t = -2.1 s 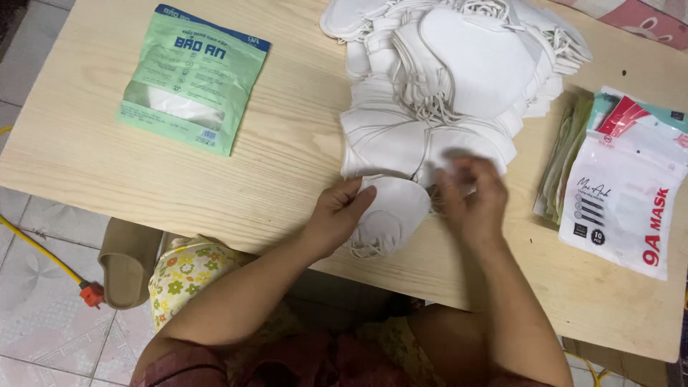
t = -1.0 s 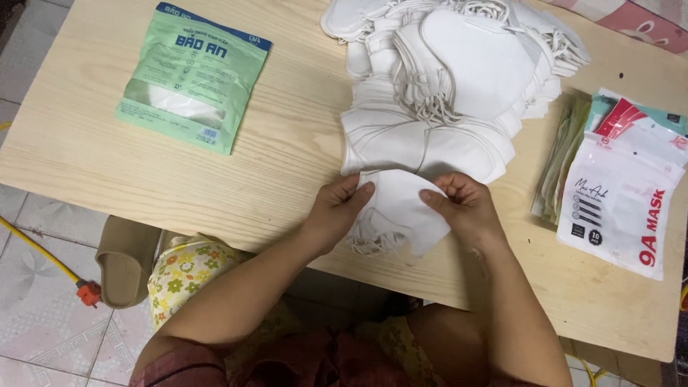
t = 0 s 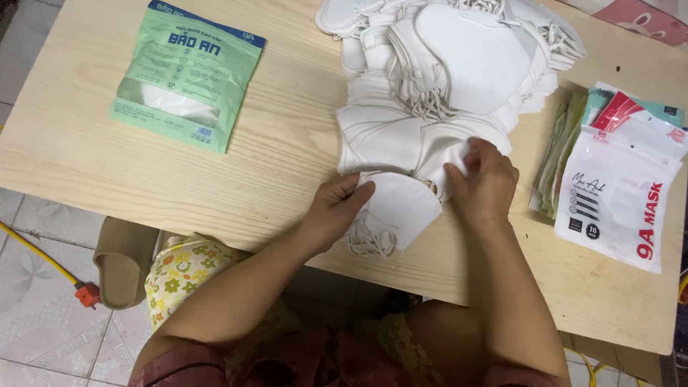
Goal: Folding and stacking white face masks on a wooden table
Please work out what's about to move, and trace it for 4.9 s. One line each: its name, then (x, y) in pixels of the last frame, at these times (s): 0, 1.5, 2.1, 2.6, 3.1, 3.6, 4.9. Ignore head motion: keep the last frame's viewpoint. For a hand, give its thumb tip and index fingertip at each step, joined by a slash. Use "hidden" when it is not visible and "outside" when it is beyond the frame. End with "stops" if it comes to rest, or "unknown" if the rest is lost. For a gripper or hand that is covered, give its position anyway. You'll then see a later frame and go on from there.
white face mask: (446, 159) (389, 208) hidden hidden hidden hidden hidden
white face mask: hidden (456, 156) (456, 156) (456, 156) (458, 180) (393, 213) hidden
white face mask: hidden hidden hidden hidden hidden (459, 154) (454, 196)
left hand: (366, 187)/(374, 182) (359, 185)/(367, 184) (390, 198)/(385, 192) (377, 189)/(383, 173) (369, 189)/(377, 178) (362, 183)/(372, 182) (386, 193)/(389, 186)
right hand: (448, 166)/(470, 144) (422, 221)/(395, 220) (412, 233)/(401, 242) (451, 165)/(473, 141) (479, 175)/(493, 158) (412, 205)/(416, 185) (471, 200)/(481, 184)

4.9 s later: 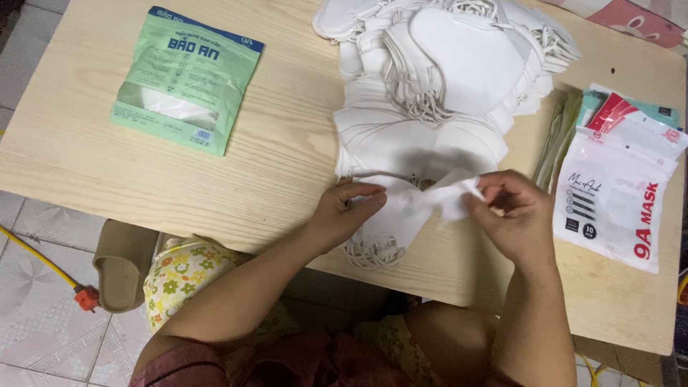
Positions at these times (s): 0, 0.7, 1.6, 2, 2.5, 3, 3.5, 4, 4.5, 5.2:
small stack of white face masks: (385, 219) (386, 225) (377, 217) (399, 237) (398, 238) (384, 224) (373, 225) (368, 216) (373, 209) (371, 211)
white face mask: (389, 151) (389, 151) (433, 206) (402, 227) hidden hidden hidden hidden hidden hidden
white face mask: hidden hidden hidden hidden hidden (373, 154) (373, 154) (420, 154) (390, 199) hidden
left hand: (383, 193)/(385, 186) (373, 194)/(376, 200) (359, 186)/(363, 204) (373, 209)/(381, 212) (380, 203)/(388, 203) (358, 192)/(366, 199) (354, 194)/(361, 195) (349, 182)/(351, 174) (343, 175)/(357, 174) (355, 183)/(366, 183)
right hand: (467, 200)/(476, 183) (389, 158)/(388, 126) (462, 190)/(465, 177) (429, 209)/(426, 197) (427, 220)/(433, 202) (418, 202)/(423, 194) (384, 164)/(401, 133) (445, 153)/(459, 149) (427, 185)/(438, 170) (403, 193)/(407, 187)

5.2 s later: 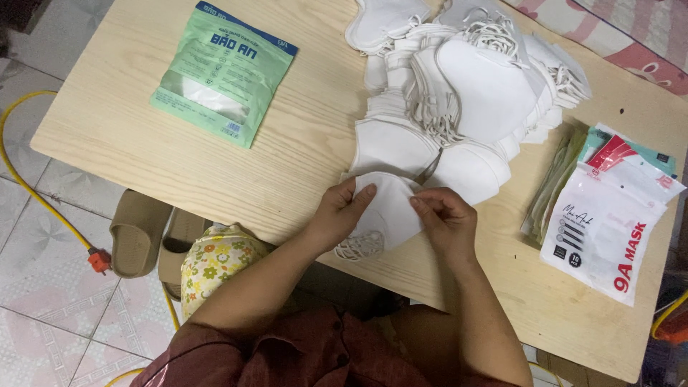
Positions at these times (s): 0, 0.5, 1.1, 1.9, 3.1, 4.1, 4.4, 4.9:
white face mask: (391, 148) (390, 148) (429, 191) hidden hidden hidden hidden hidden
white face mask: hidden hidden hidden (391, 146) (399, 200) hidden hidden hidden
left hand: (372, 187)/(381, 188) (366, 190)/(378, 196) (363, 180)/(375, 186) (363, 185)/(371, 183) (363, 179)/(375, 173) (375, 184)/(390, 192) (383, 189)/(397, 197) (380, 192)/(394, 199)
right hand: (414, 201)/(418, 196) (412, 167)/(430, 150) (465, 193)/(470, 185) (420, 165)/(429, 150) (417, 217)/(422, 204) (407, 200)/(408, 198) (402, 198)/(406, 192) (399, 202)/(404, 199)

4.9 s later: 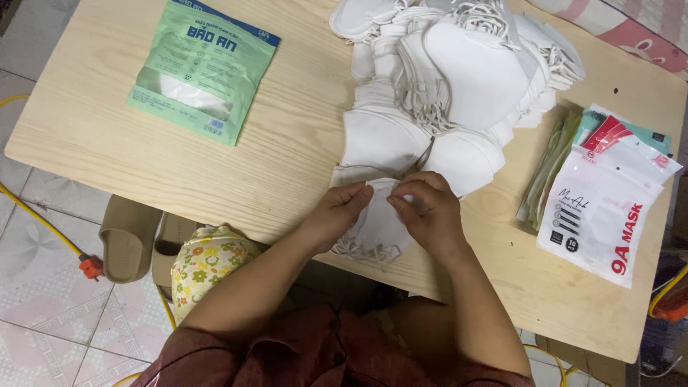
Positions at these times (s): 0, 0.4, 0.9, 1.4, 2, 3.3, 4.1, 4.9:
small stack of white face masks: (378, 219) (377, 221) (380, 226) (380, 224) (382, 222) (376, 207) (385, 205) (367, 209)
white face mask: hidden hidden (382, 142) (377, 142) (379, 147) (402, 196) hidden hidden
left hand: (370, 188)/(385, 193) (371, 183)/(388, 191) (373, 191)/(383, 212) (370, 196)/(379, 201) (368, 197)/(377, 200) (350, 174)/(364, 175) (356, 176)/(369, 177) (354, 171)/(369, 178)
right hand: (391, 197)/(395, 193) (391, 197)/(392, 189) (388, 197)/(392, 196) (394, 163)/(409, 143) (404, 159)/(414, 149) (432, 194)/(442, 190) (424, 192)/(430, 181) (451, 182)/(453, 177)

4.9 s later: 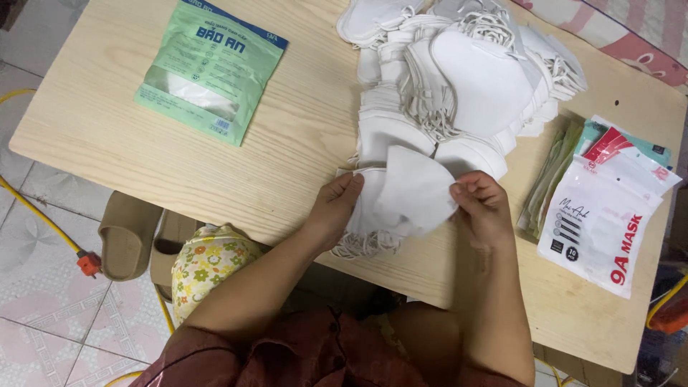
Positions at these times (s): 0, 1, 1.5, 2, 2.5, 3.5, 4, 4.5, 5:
small stack of white face masks: (371, 212) (359, 170) (353, 169) (392, 196) (406, 192) (347, 146) (351, 143) (353, 152) (361, 163)
white face mask: hidden hidden (400, 220) (417, 226) (435, 232) (406, 213) (395, 231) (387, 229) (400, 219)
left hand: (360, 174)/(374, 181) (319, 145)/(326, 133) (312, 146)/(317, 133) (364, 177)/(366, 166) (385, 180)/(400, 179) (310, 132)/(305, 162) (313, 123)/(318, 113) (318, 133)/(325, 121) (337, 143)/(341, 134)
right hand: (455, 187)/(457, 182) (393, 212)/(401, 192) (403, 221)/(421, 214) (480, 187)/(498, 167) (494, 179)/(494, 169) (383, 221)/(385, 216) (390, 212)/(383, 203) (388, 211)/(392, 188) (417, 209)/(422, 194)

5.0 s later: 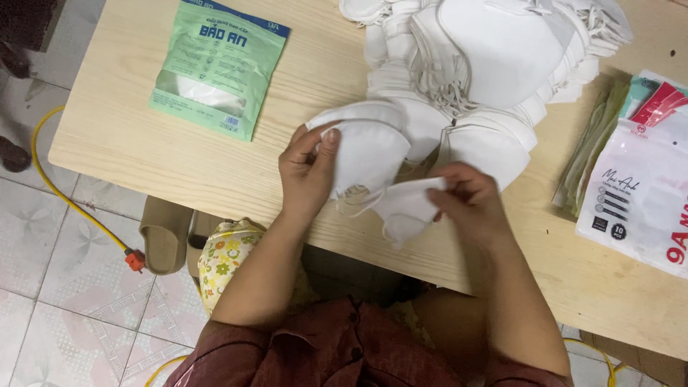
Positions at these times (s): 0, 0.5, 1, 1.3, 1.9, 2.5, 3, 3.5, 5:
small stack of white face masks: (361, 151) (371, 158) (389, 166) (390, 165) (427, 199) (429, 188) (478, 189) (444, 190) (314, 99)
white face mask: (411, 206) (432, 153) (393, 170) hidden hidden hidden hidden hidden hidden
white face mask: hidden hidden (490, 157) (490, 157) (481, 148) (539, 150) (490, 191) hidden hidden
left hand: (334, 131)/(338, 121) (342, 136)/(354, 132) (350, 141)/(366, 143) (360, 144)/(370, 144) (395, 172)/(404, 172) (399, 162)/(397, 178) (466, 159)/(479, 163) (424, 154)/(442, 159) (273, 86)/(283, 72)
right hand: (429, 195)/(434, 178) (471, 159)/(472, 163) (425, 164)/(424, 163) (422, 167)/(420, 165) (479, 161)/(507, 140) (547, 150)/(584, 162) (488, 177)/(508, 171) (452, 179)/(467, 175) (404, 148)/(413, 124)

